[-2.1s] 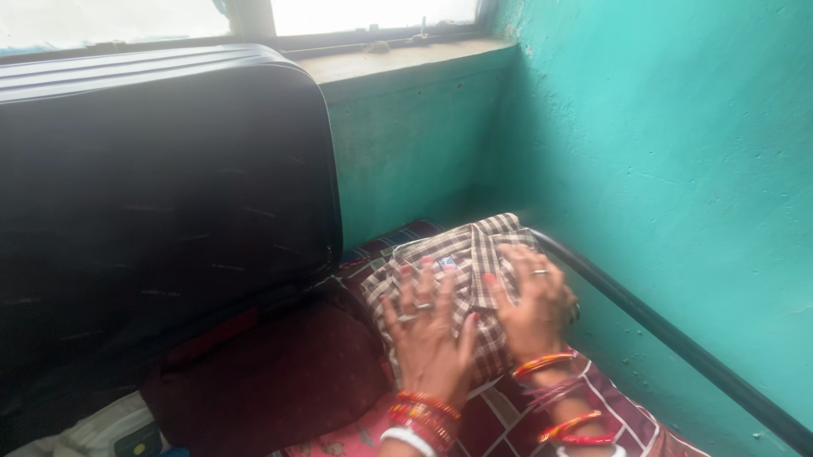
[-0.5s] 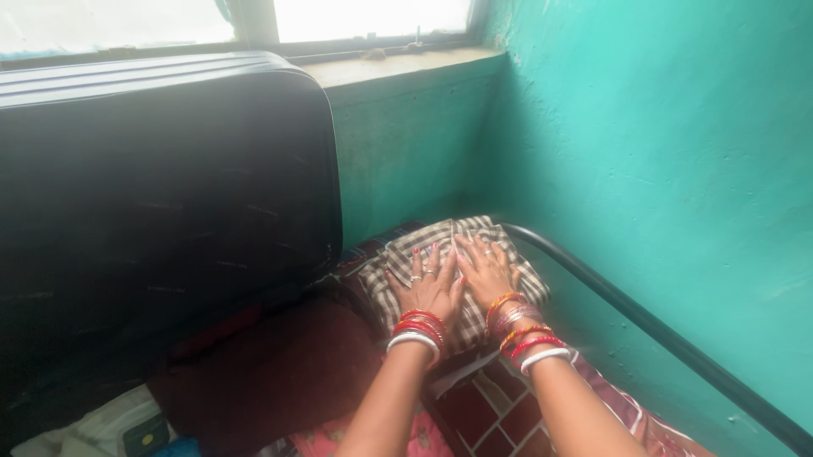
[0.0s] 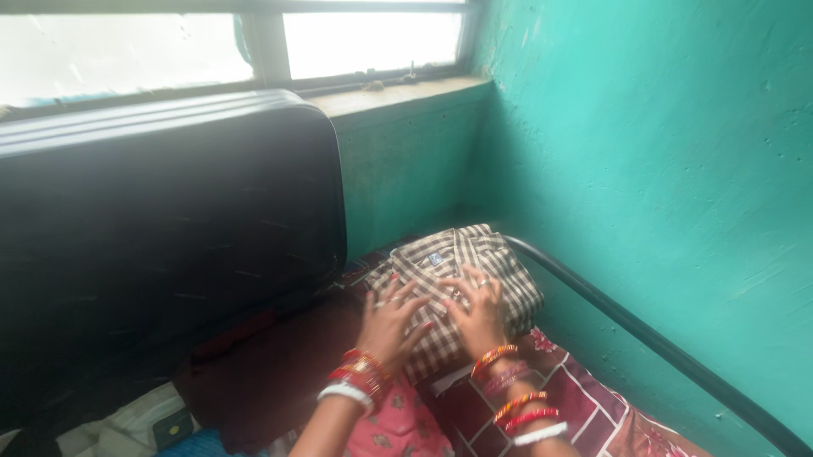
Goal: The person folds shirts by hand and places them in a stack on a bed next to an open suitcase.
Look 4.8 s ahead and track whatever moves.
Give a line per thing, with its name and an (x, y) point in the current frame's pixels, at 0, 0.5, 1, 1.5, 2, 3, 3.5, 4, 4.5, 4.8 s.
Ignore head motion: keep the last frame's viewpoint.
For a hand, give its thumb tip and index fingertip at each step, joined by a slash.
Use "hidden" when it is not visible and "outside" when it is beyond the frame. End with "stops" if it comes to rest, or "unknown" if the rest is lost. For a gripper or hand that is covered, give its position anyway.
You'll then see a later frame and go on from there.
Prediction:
blue sleeveless shirt: (203, 446) (203, 446) (203, 446) outside (267, 452) (282, 428) (282, 443) (294, 432) (294, 424) (292, 422)
left hand: (428, 326)/(426, 300) outside/(271, 439) outside outside outside outside/(80, 447) outside outside outside outside
right hand: (444, 302)/(442, 284) (301, 438)/(288, 421) outside outside outside/(236, 445) (282, 434)/(284, 397) (307, 437)/(312, 408) (209, 453)/(252, 421) (244, 437)/(262, 412) (259, 434)/(268, 409)

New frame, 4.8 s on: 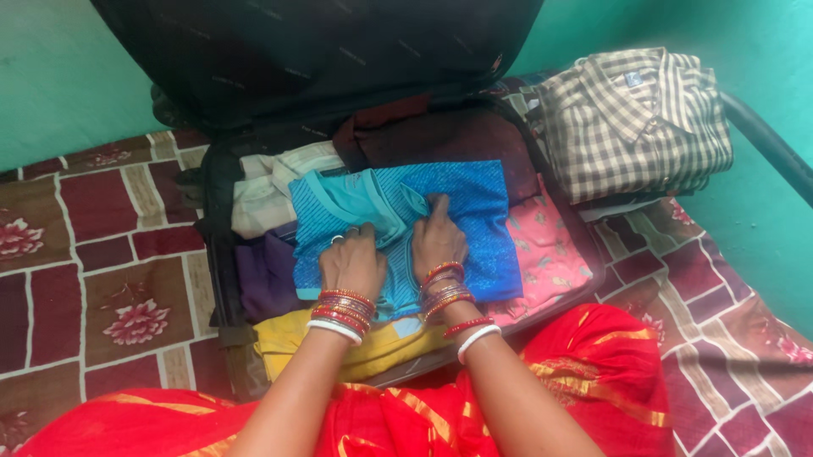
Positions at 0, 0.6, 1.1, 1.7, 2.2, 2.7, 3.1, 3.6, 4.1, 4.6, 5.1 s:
blue sleeveless shirt: (404, 235) (413, 246) (394, 242) (362, 249) (350, 241) (410, 242) (413, 244) (419, 248) (423, 251) stops
left hand: (380, 254)/(368, 235) (317, 213)/(316, 205) (160, 173)/(164, 169) (74, 175)/(72, 174) (55, 173)/(70, 182) (330, 201)/(308, 183) (281, 284)/(263, 253) (267, 298)/(274, 291) (274, 232)/(289, 201) (275, 190)/(246, 171) (281, 213)/(247, 180)
right hand: (423, 217)/(432, 198) (457, 216)/(456, 203) (604, 192)/(579, 189) (548, 223)/(571, 184) (538, 232)/(557, 196) (537, 235)/(556, 195) (544, 229)/(561, 189) (552, 226)/(570, 188) (437, 246)/(450, 241) (383, 250)/(402, 239) (359, 328)/(352, 308)

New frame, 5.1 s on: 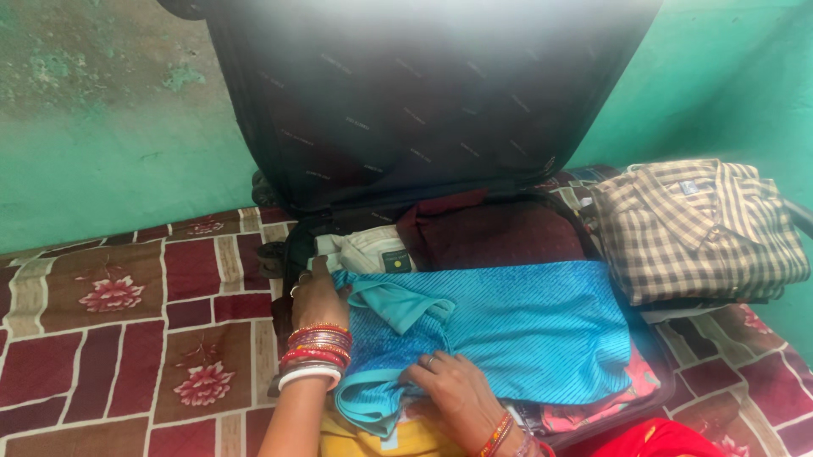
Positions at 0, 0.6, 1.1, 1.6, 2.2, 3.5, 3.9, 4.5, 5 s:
left hand: (346, 289)/(322, 258) (344, 283)/(332, 261) (341, 276)/(334, 260) (340, 280)/(334, 262) (348, 291)/(328, 266) (346, 286)/(334, 271) (342, 285)/(329, 275) (345, 302)/(323, 271) (347, 305)/(326, 272)
right hand: (411, 410)/(405, 389) (430, 351)/(436, 338) (447, 293)/(464, 287) (435, 363)/(448, 365) (426, 328)/(437, 305) (369, 403)/(361, 369) (343, 428)/(336, 407) (570, 347)/(584, 325) (592, 358)/(613, 352)

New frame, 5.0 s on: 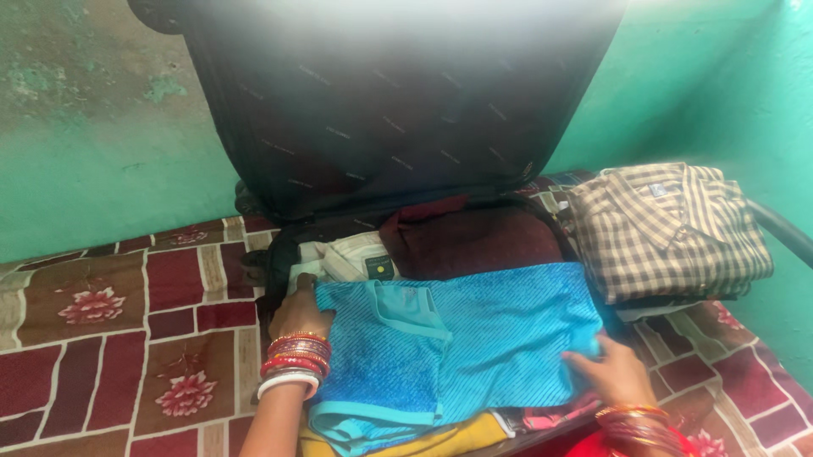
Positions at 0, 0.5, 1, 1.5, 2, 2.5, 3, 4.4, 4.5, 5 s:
blue sleeveless shirt: (455, 347) (455, 349) (409, 345) (408, 350) (410, 352) (418, 354) (447, 354) (432, 354) stops
left hand: (331, 313)/(309, 280) (385, 305)/(372, 280) (427, 306)/(406, 295) (432, 322)/(410, 308) (437, 360)/(426, 304) (448, 356)/(422, 309) (559, 343)/(524, 289) (453, 358)/(438, 312) (454, 361)/(441, 319) (509, 304)/(491, 295)
right hand: (570, 357)/(590, 351) (576, 336)/(580, 328) (426, 385)/(427, 353) (471, 351)/(458, 340) (501, 393)/(517, 396) (499, 376)/(518, 383) (588, 314)/(570, 317) (521, 369)/(514, 340) (523, 371)/(514, 342) (524, 383)/(539, 375)

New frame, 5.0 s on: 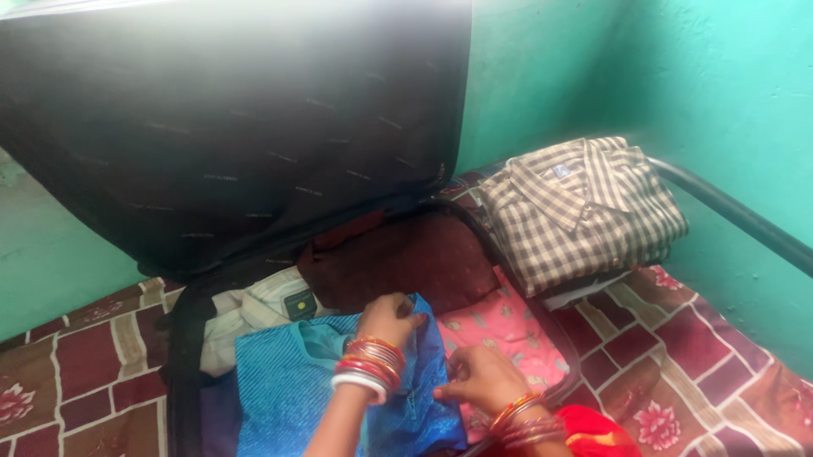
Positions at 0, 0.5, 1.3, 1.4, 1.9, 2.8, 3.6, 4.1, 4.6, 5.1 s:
blue sleeveless shirt: (349, 388) (354, 385) (393, 350) (391, 350) (392, 348) (382, 352) (385, 343) (382, 345) (383, 345) (382, 357)
left hand: (422, 314)/(406, 306) (410, 292)/(408, 271) (423, 290)/(414, 243) (420, 303)/(410, 250) (383, 281)/(394, 253) (357, 365)/(363, 334) (381, 347)/(367, 294) (385, 342)/(362, 296) (382, 336)/(368, 302) (400, 355)/(398, 319)
right hand: (440, 397)/(458, 383) (441, 419)/(446, 382) (421, 397)/(426, 350) (418, 410)/(417, 352) (439, 383)/(427, 357) (429, 346)/(423, 332) (370, 325)/(378, 293) (400, 299)/(396, 286) (377, 317)/(377, 305) (464, 313)/(482, 291)

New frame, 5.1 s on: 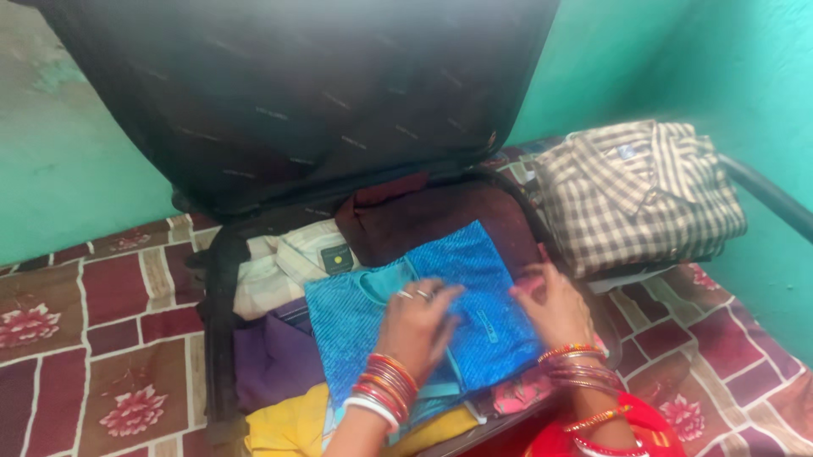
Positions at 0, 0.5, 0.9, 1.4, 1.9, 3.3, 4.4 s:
blue sleeveless shirt: (426, 324) (419, 326) (397, 336) (353, 334) (353, 350) (354, 348) (365, 353)
left hand: (449, 323)/(452, 287) (414, 378)/(396, 320) (349, 331)/(301, 319) (327, 316)/(329, 316) (325, 327)/(317, 303) (376, 342)/(330, 288) (322, 330)/(306, 322)
right hand: (510, 291)/(530, 271) (499, 324)/(512, 303) (460, 322)/(468, 278) (332, 386)/(339, 315) outside/(321, 373) (360, 276)/(349, 252) (385, 351)/(419, 342)

